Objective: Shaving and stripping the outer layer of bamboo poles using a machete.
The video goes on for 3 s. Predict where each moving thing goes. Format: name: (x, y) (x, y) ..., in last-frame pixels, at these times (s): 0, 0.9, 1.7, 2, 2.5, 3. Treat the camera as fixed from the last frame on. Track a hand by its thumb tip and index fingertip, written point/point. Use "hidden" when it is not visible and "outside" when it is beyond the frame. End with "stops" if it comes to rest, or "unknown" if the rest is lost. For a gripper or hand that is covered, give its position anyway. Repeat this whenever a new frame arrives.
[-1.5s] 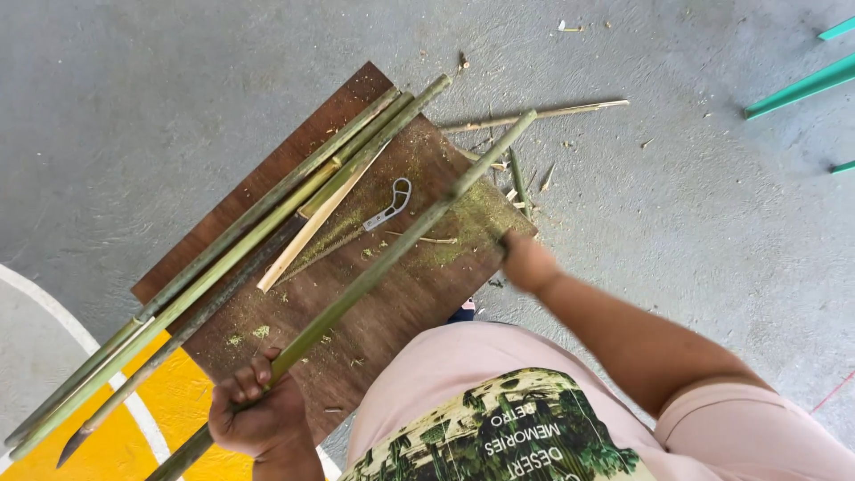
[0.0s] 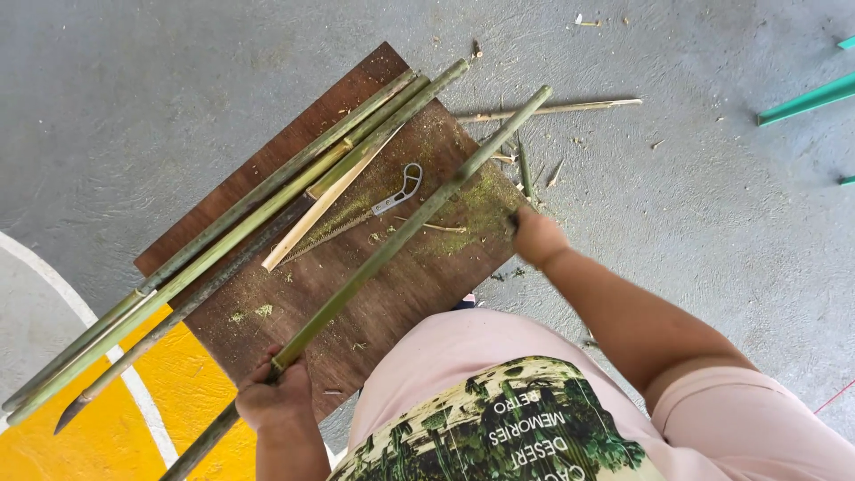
green bamboo pole: (359, 278) (362, 272) (348, 272) (348, 270) (338, 274) (344, 280)
machete with dark handle: (489, 198) (504, 166) (486, 193) (453, 232) (440, 228) (473, 202)
left hand: (263, 366)/(257, 364) (265, 360)/(275, 352) (234, 354)/(243, 352) (235, 352)/(249, 350) (213, 352)/(228, 351) (211, 364)/(235, 353)
right hand: (521, 231)/(521, 225) (520, 212)/(525, 213) (518, 227)/(516, 222) (502, 251)/(500, 243) (494, 249)/(497, 247) (511, 227)/(513, 226)

